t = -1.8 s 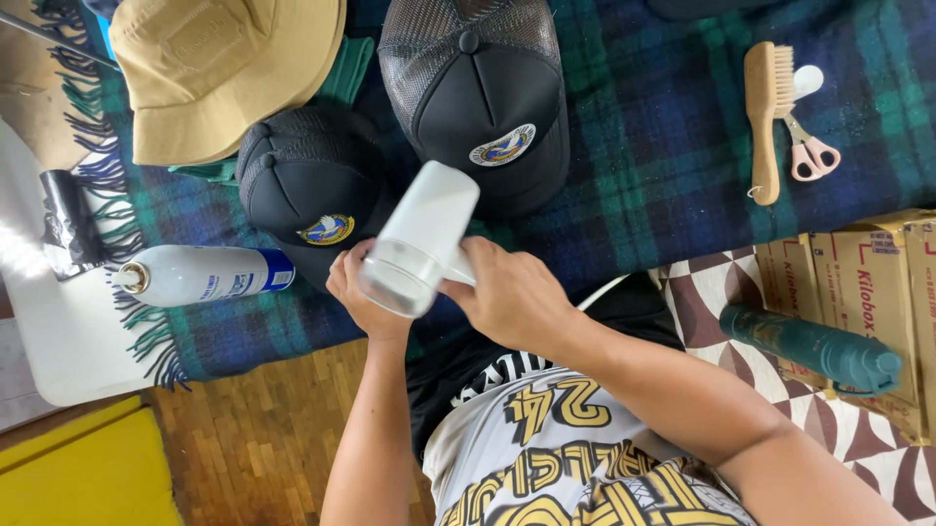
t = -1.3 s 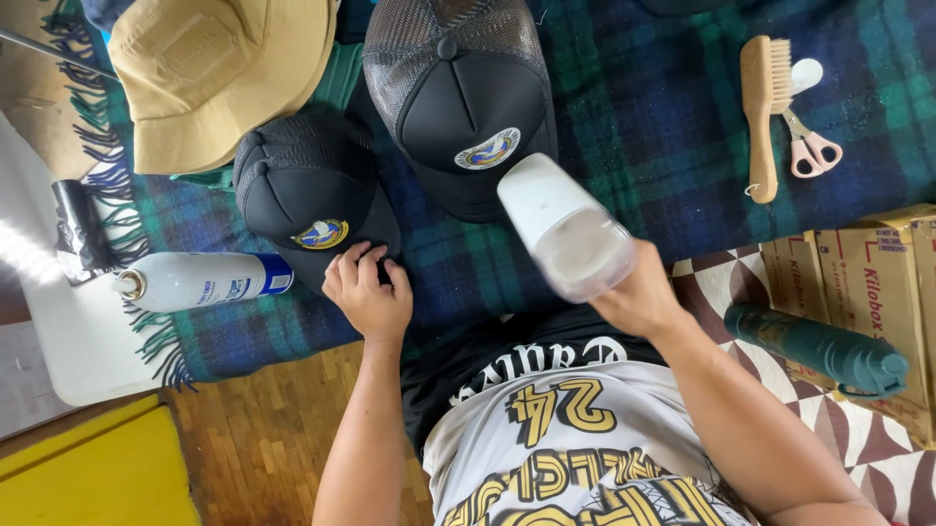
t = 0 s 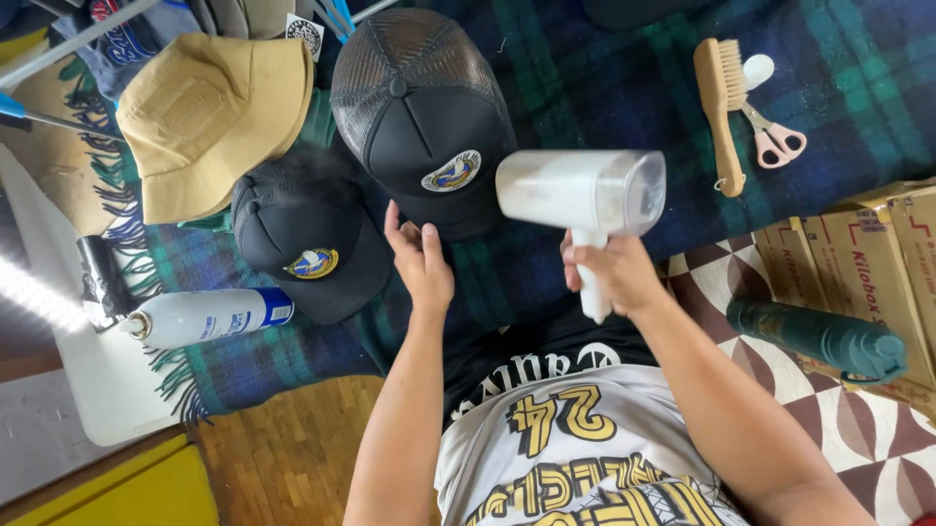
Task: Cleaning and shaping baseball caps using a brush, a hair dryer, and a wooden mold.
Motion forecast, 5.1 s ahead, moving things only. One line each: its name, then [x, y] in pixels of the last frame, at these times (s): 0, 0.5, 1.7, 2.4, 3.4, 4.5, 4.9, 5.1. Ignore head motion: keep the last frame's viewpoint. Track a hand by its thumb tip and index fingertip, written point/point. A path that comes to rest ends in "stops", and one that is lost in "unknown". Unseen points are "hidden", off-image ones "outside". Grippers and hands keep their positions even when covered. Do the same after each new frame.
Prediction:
white handheld steamer (hair-dryer style): [581, 196] [576, 145] [580, 154] [567, 147] [518, 138] [462, 82] [458, 81] [441, 87]
left hand: [424, 229]/[391, 208] [441, 227]/[397, 208] stops
right hand: [564, 247]/[563, 244] [553, 209]/[550, 196] [553, 214]/[553, 202] [532, 213]/[535, 202] [512, 188]/[518, 189] [457, 181]/[480, 197] [455, 179]/[485, 199] [436, 178]/[471, 194]

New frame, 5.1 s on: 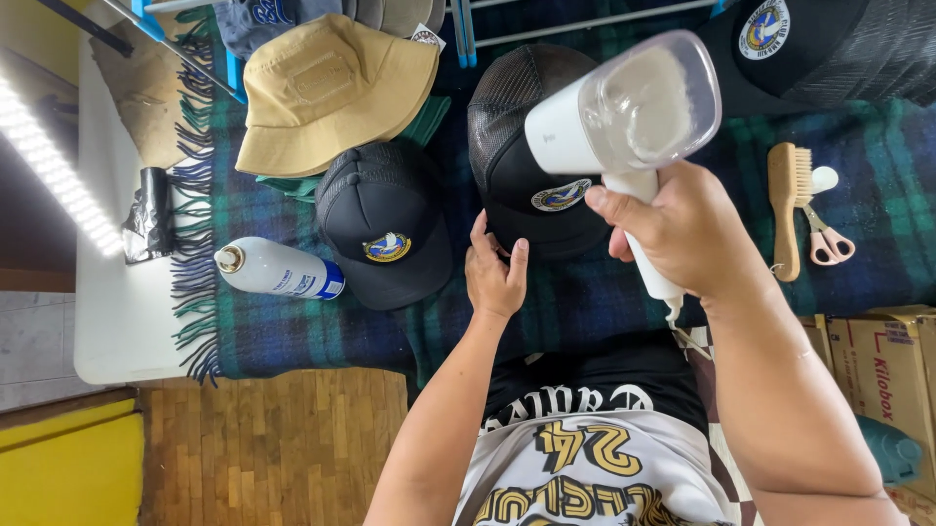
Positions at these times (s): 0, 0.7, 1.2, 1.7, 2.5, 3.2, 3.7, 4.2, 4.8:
white handheld steamer (hair-dryer style): [623, 117] [473, 241] [489, 271] [496, 278] [636, 263] [653, 249] [653, 269] [694, 210] [693, 211]
left hand: [523, 243]/[484, 212] [459, 252]/[458, 219] [409, 249]/[450, 210] [408, 249]/[450, 210] [498, 256]/[471, 217] [524, 266]/[483, 213] stops
right hand: [590, 193]/[610, 216] [497, 296]/[519, 261] [509, 317]/[532, 288] [517, 323]/[535, 293] [634, 309]/[639, 304] [634, 289]/[641, 318] [632, 303]/[640, 331] [667, 247]/[663, 259] [663, 245]/[655, 260]

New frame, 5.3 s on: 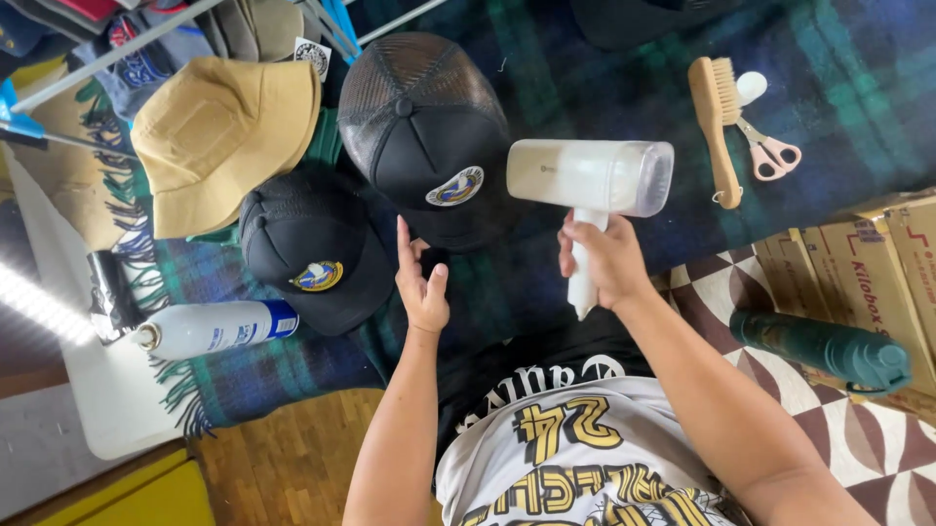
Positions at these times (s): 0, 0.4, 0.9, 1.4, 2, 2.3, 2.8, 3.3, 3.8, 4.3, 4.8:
white handheld steamer (hair-dryer style): [589, 181] [493, 280] [366, 272] [534, 265] [560, 241] [576, 166] [569, 169] [565, 163] [446, 96] [385, 164] [554, 106]
left hand: [437, 266]/[397, 225] [396, 291]/[368, 247] [335, 343]/[329, 303] [414, 282]/[383, 271] [423, 243]/[402, 222] [433, 243]/[398, 223] [438, 244]/[400, 221] [437, 244]/[399, 220] [437, 249]/[398, 222] stops
right hand: [562, 222]/[564, 231] [512, 317]/[526, 318] [403, 309]/[418, 277] [560, 318]/[561, 298] [547, 274]/[548, 283] [556, 213]/[552, 212] [556, 217]/[550, 216] [553, 214]/[552, 210] [444, 155]/[493, 195] [400, 243]/[431, 209] [547, 167]/[549, 170]

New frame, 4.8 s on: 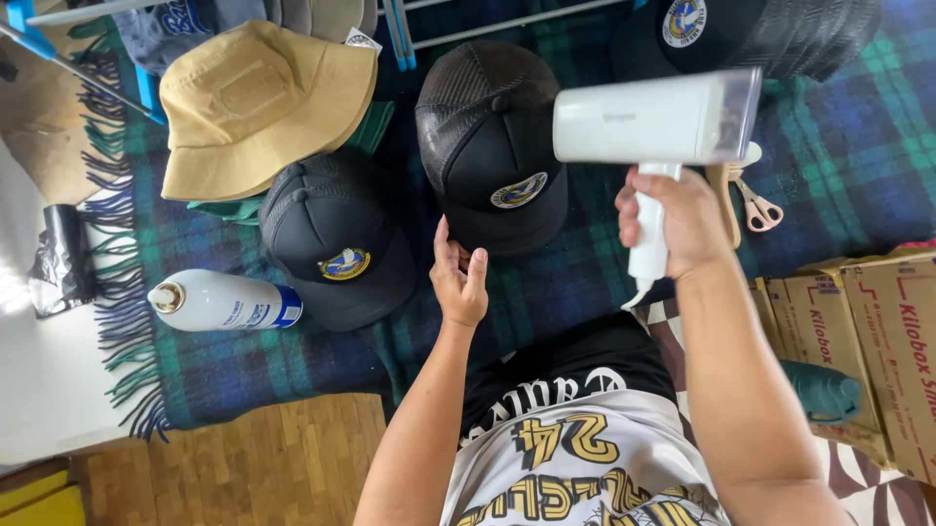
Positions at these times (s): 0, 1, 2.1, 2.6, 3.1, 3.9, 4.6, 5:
white handheld steamer (hair-dryer style): [654, 124] [477, 281] [668, 193] [665, 174] [650, 188] [658, 184] stops
black mesh trucker cap with round white-rimmed logo: [491, 148] [491, 148] [491, 148] [491, 148] [491, 148] [499, 145] [502, 138] [532, 118]
left hand: [478, 251]/[444, 218] [398, 294]/[383, 252] [453, 238]/[444, 213] [456, 234]/[453, 217] [447, 235]/[452, 218] [454, 221]/[460, 216] [457, 220]/[468, 210] [464, 211]/[476, 198]
right hand: [631, 178]/[627, 182] [503, 320]/[517, 298] [670, 222]/[650, 229] [674, 191]/[650, 197] [637, 227]/[670, 246] [484, 244]/[554, 188] [573, 227]/[587, 214] [577, 234]/[579, 196]

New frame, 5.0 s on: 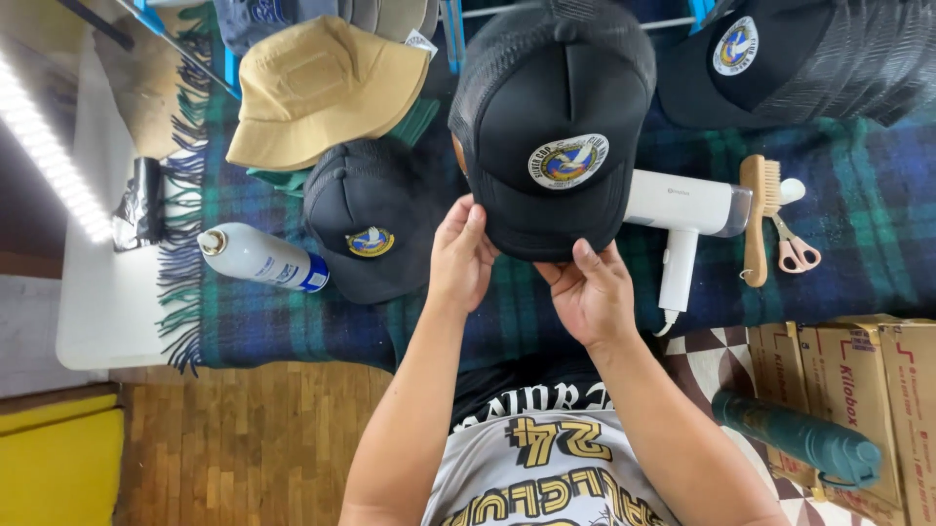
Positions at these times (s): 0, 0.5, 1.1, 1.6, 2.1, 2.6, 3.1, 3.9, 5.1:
black mesh trucker cap with round white-rimmed logo: [553, 129] [543, 217] [536, 264] [535, 257] [584, 258] [606, 268] [564, 257] [510, 209] [542, 199]
left hand: [478, 208]/[492, 198] [497, 247]/[499, 199] [539, 265]/[539, 280] [528, 249]/[509, 265] [504, 220]/[532, 179] [544, 273]/[561, 236] [483, 250]/[497, 214] [444, 236]/[471, 223] [458, 232]/[482, 205]
right hand: [583, 244]/[590, 209] [588, 278]/[588, 251] [501, 344]/[591, 237] [536, 317]/[590, 240] [662, 352]/[568, 290] [624, 312]/[546, 316] [606, 353]/[545, 323] [579, 296]/[593, 250] [598, 285]/[607, 251]

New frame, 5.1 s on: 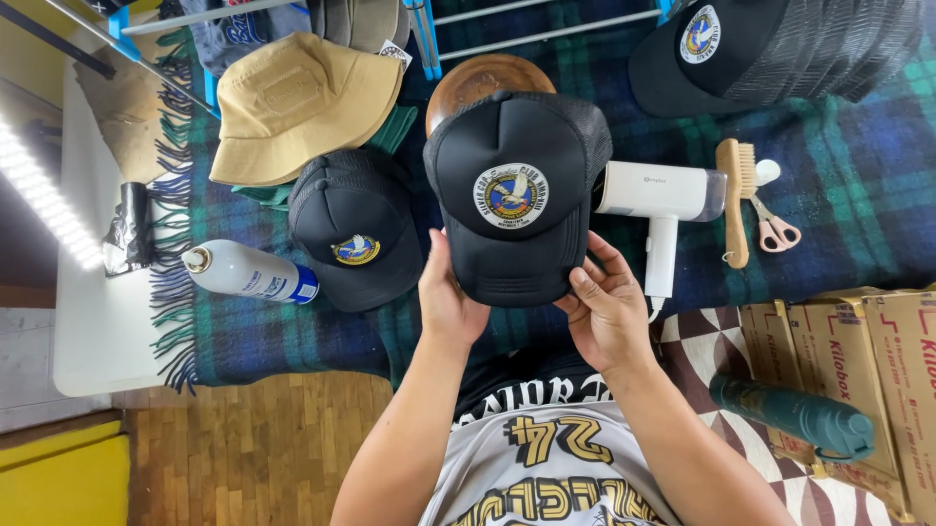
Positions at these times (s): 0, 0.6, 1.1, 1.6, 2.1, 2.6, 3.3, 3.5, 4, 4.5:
black mesh trucker cap with round white-rimmed logo: [515, 193] [522, 202] [511, 190] [505, 188] [475, 184] [485, 186] [478, 190] [463, 193] [455, 198] [447, 207]
wooden brush: [734, 197] [734, 197] [734, 197] [734, 197] [738, 190] [563, 236] [597, 215] [588, 200] [587, 190] [591, 197]
left hand: [436, 231]/[458, 203] [477, 250]/[464, 211] [467, 247]/[468, 216] [494, 279]/[492, 235] [458, 278]/[457, 235] [471, 278]/[466, 233] [468, 282]/[460, 235] [465, 286]/[454, 236] [460, 292]/[445, 239] [451, 304]/[432, 245]
right hand: [578, 273]/[584, 240] [560, 280]/[588, 230] [556, 278]/[582, 231] [555, 270]/[568, 241] [733, 225]/[755, 200] [573, 258]/[586, 229] [612, 243]/[626, 230] [593, 230]/[612, 210] [596, 218]/[610, 194] [599, 222]/[614, 207]

